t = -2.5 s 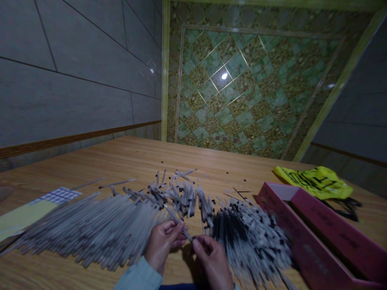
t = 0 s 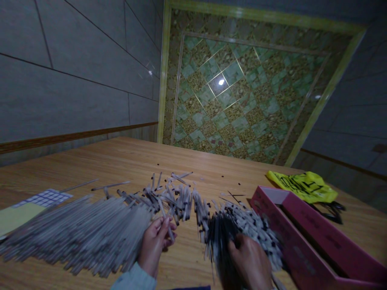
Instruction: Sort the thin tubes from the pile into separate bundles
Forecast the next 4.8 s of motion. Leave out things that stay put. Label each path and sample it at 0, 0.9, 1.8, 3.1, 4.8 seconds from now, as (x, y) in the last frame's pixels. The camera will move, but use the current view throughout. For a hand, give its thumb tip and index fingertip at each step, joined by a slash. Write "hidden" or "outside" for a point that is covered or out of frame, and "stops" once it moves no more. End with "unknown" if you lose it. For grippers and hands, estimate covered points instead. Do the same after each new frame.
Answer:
left hand: (172, 218)/(173, 221) (120, 212)/(119, 208) (180, 234)/(183, 239) (168, 214)/(170, 214) (184, 217)/(186, 216)
right hand: (234, 240)/(235, 252) (227, 236)/(227, 239) (250, 212)/(247, 214) (187, 212)/(184, 210) unknown

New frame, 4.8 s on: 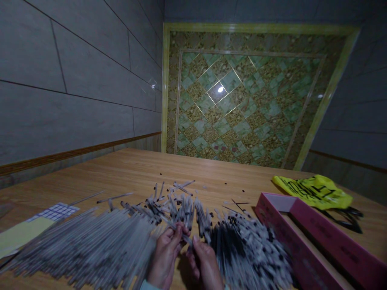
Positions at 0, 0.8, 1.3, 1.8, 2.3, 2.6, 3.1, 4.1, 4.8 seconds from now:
translucent pen tube: (180, 232) (179, 233) (180, 235) (177, 235) (191, 254) (183, 228) (178, 230) (176, 230) (175, 231)
left hand: (183, 227)/(186, 226) (184, 229)/(187, 236) (186, 231)/(188, 240) (183, 227)/(180, 223) (198, 241)/(202, 240) (182, 231)/(183, 223) (185, 229)/(186, 227) (183, 228)/(184, 230) (183, 228)/(184, 229)

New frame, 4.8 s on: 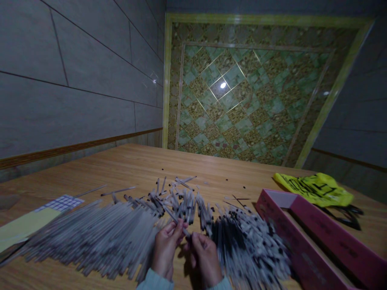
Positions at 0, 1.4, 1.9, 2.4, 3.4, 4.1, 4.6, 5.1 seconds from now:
translucent pen tube: (178, 223) (173, 223) (171, 225) (168, 223) hidden hidden hidden hidden
left hand: (186, 221)/(186, 222) (180, 219)/(180, 221) (175, 217)/(174, 220) (173, 216)/(171, 219) (138, 221)/(142, 212) (179, 222)/(180, 237) unknown
right hand: (191, 233)/(187, 246) (194, 234)/(193, 244) (190, 238)/(190, 244) (190, 237)/(188, 250) (201, 243)/(200, 252) (231, 242)/(231, 251) (225, 244)/(228, 252) (252, 215)/(252, 219)

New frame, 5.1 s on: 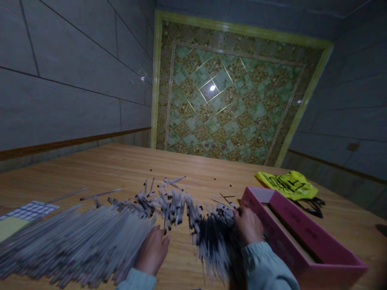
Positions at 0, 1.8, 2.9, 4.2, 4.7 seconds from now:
left hand: (165, 236)/(165, 233) (170, 218)/(168, 217) (168, 221)/(168, 218) (120, 228)/(123, 218) (166, 221)/(171, 222)
right hand: (236, 211)/(236, 214) (174, 245)/(177, 250) (172, 244)/(170, 250) (205, 237)/(202, 230) (182, 222)/(180, 213)

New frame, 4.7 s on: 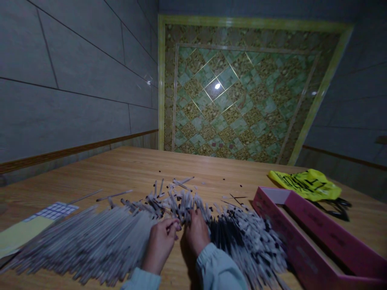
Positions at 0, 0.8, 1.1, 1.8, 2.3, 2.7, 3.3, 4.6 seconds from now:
small bunch of translucent pen tubes: hidden hidden (192, 221) (191, 234) (155, 214) (158, 216) (166, 217) (181, 227)
thin black pen refill: hidden hidden hidden outside (169, 280) (189, 253) hidden hidden
left hand: (177, 223)/(182, 223) (183, 233)/(189, 234) (177, 228)/(181, 209) (180, 234)/(196, 222) (168, 215)/(167, 214) (166, 214)/(166, 213) (175, 216)/(175, 219) (183, 221)/(183, 224)
right hand: (193, 224)/(190, 215) (202, 208)/(200, 208) (191, 213)/(191, 221) (188, 228)/(192, 237) (177, 269)/(181, 267) (200, 258)/(198, 258) (219, 225)/(220, 230) (197, 237)/(190, 254)

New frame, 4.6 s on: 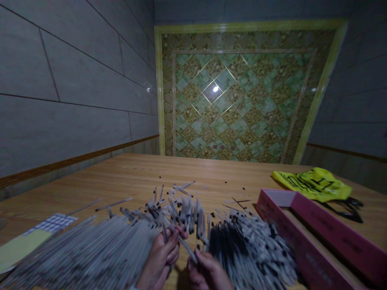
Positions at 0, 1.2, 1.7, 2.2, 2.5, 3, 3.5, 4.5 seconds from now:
small bunch of translucent pen tubes: (179, 237) (185, 247) (185, 247) (176, 234) stops
left hand: (180, 231)/(182, 233) (194, 249)/(191, 249) (189, 242)/(192, 238) (179, 228)/(181, 232) (178, 228)/(179, 234) (180, 230)/(180, 236) (179, 229)/(179, 236) (178, 228)/(176, 235)
right hand: (196, 248)/(189, 267) (209, 234)/(203, 241) (208, 236)/(209, 246) (194, 249)/(197, 257) (196, 243)/(193, 258) (193, 248)/(193, 261) (189, 254)/(193, 256) (193, 248)/(191, 262)

